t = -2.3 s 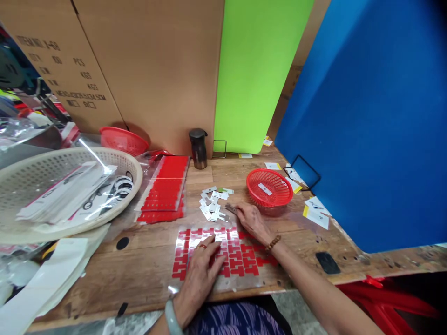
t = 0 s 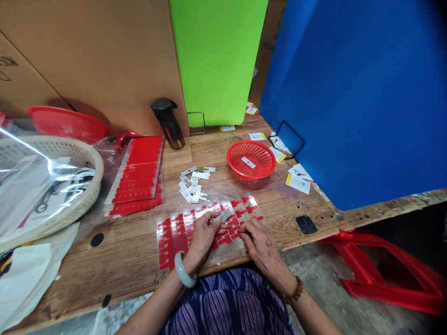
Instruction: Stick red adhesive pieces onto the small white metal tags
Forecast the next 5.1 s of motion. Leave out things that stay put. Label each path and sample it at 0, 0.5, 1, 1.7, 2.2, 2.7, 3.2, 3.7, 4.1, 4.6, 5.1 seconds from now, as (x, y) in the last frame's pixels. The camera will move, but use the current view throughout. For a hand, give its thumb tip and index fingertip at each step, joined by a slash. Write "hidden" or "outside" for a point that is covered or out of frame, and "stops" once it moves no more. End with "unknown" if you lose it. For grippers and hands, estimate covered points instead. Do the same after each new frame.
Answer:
small white metal tag: (224, 216) (223, 216) (223, 217) (221, 233) (224, 233) (224, 233) (224, 233) (224, 233) (228, 233) (221, 227) (223, 232)
red adhesive piece: hidden hidden (240, 239) (228, 230) stops
left hand: (226, 219)/(223, 216) (225, 218)/(224, 216) (224, 218)/(223, 216) (226, 238)/(225, 226) (230, 239)/(228, 226) (227, 240)/(228, 226) (227, 239)/(227, 228) (227, 239)/(230, 227) (229, 231)/(229, 228) (229, 229)/(225, 222) (231, 233)/(226, 225)
right hand: (243, 233)/(241, 238) (242, 232)/(239, 236) (246, 243)/(246, 248) (234, 229)/(235, 230) (236, 232)/(236, 232) (237, 232)/(236, 232) (236, 233)/(236, 233) (237, 233)/(236, 234) (237, 232)/(235, 234) (233, 233)/(233, 237) (236, 229)/(234, 230)

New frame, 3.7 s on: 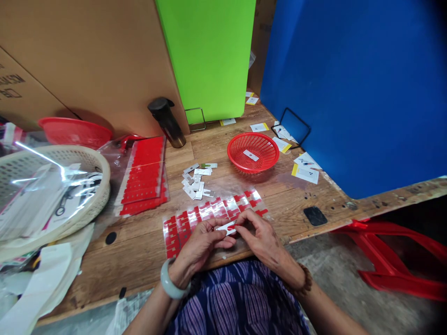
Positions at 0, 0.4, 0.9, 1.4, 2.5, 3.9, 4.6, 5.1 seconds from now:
small white metal tag: (225, 228) (229, 228) (221, 222) (222, 226) (219, 226) (239, 160) stops
small white metal tag: (211, 165) (211, 165) (211, 165) (211, 165) (211, 165) (211, 165) (209, 171) (214, 213)
left hand: (230, 233)/(233, 222) (231, 226)/(232, 223) (231, 224)/(228, 217) (233, 228)/(229, 220) (230, 227)/(225, 220) (212, 221)/(212, 217) (211, 222)/(212, 219) (212, 213)/(217, 223)
right hand: (240, 227)/(239, 229) (240, 226)/(237, 228) (236, 228)/(235, 232) (239, 223)/(237, 225) (239, 219)/(237, 208) (219, 172)/(217, 172) (208, 172)/(209, 172) (213, 215)/(213, 204)

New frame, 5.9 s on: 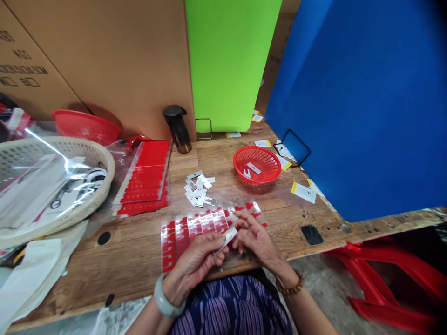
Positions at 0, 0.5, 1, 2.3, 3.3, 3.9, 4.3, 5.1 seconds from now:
small white metal tag: (228, 237) (221, 223) (223, 219) (224, 219) (221, 233) stops
red adhesive piece: hidden hidden hidden (234, 234) (225, 235) stops
left hand: (227, 239)/(227, 242) (221, 224)/(217, 224) (228, 220)/(223, 219) (228, 220)/(224, 218) (228, 241)/(225, 229) (228, 241)/(225, 230) (226, 241)/(226, 229) (228, 235)/(224, 229)
right hand: (236, 234)/(235, 217) (241, 228)/(236, 228) (244, 230)/(236, 224) (239, 236)/(239, 240) (232, 232)/(232, 234) stops

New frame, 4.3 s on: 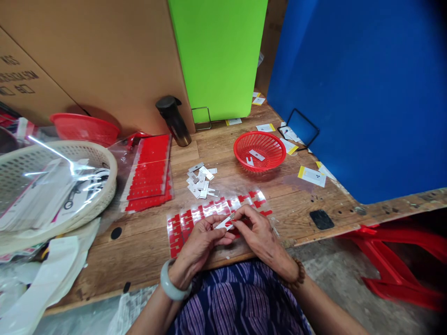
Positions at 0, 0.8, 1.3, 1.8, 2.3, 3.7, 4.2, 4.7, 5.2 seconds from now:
small white metal tag: (225, 223) (222, 223) (222, 223) (222, 224) (222, 225) (205, 228) (231, 175) hidden hidden
small white metal tag: (212, 192) (212, 192) (212, 192) (212, 192) (212, 192) (212, 192) (212, 192) (213, 193) (217, 210)
red adhesive piece: (229, 223) (228, 224) (229, 224) (229, 227) (229, 226) (212, 225) hidden hidden hidden
left hand: (230, 231)/(229, 219) (231, 225)/(228, 219) (231, 226)/(226, 219) (232, 226)/(228, 220) (231, 228)/(227, 221) (213, 226)/(213, 222) (202, 217)/(206, 212) (217, 224)/(219, 218) (211, 210)/(211, 207)
right hand: (237, 221)/(236, 223) (235, 223)/(234, 225) (237, 221)/(235, 225) (236, 220)/(234, 222) (236, 220)/(233, 224) (212, 216)/(216, 224) (238, 179)/(240, 184) (216, 196)/(215, 195) (219, 208)/(220, 207)

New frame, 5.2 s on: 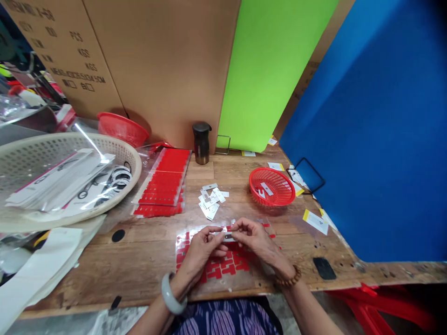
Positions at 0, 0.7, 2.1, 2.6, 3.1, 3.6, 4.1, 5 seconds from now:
small white metal tag: (228, 234) (230, 246) (217, 227) (217, 225) (217, 226) (222, 241) (222, 246) (222, 244)
red adhesive piece: hidden hidden hidden hidden (231, 232) (233, 239) (230, 245) (230, 245)
left hand: (225, 234)/(222, 231) (230, 243)/(225, 243) (222, 225)/(219, 223) (222, 226)/(220, 223) (222, 226)/(219, 223) (228, 248)/(224, 233) (230, 255)/(226, 238) (231, 251)/(229, 237)
right hand: (233, 234)/(233, 232) (237, 250)/(230, 245) (241, 228)/(236, 229) (239, 227)/(237, 229) (238, 233)/(237, 237) (239, 236)/(241, 241) (239, 245)/(239, 248) (239, 245)/(238, 248)

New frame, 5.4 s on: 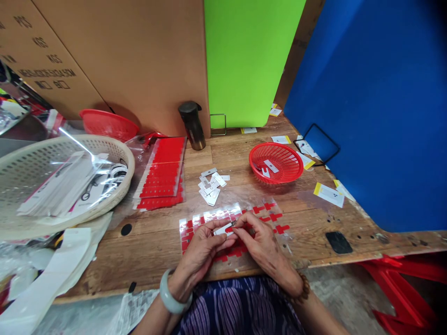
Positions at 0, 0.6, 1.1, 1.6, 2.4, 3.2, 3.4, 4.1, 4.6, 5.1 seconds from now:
small white metal tag: (223, 230) (223, 229) (222, 227) (221, 228) (220, 233) (219, 236) (219, 236) (219, 237) (266, 169) (265, 166)
left hand: (232, 237)/(229, 222) (233, 236)/(229, 221) (233, 231)/(228, 222) (233, 231)/(227, 222) (232, 234)/(225, 226) (231, 239)/(224, 231) (232, 238)/(225, 230) (226, 237)/(224, 232) (216, 224)/(216, 218) (218, 226)/(218, 222)
right hand: (238, 228)/(238, 232) (239, 228)/(238, 232) (235, 230)/(236, 234) (238, 229)/(237, 232) (236, 228)/(234, 230) (240, 223)/(236, 227) (227, 235)/(230, 231) (222, 233)/(229, 236) (265, 184)/(267, 185) (218, 179)/(218, 177)

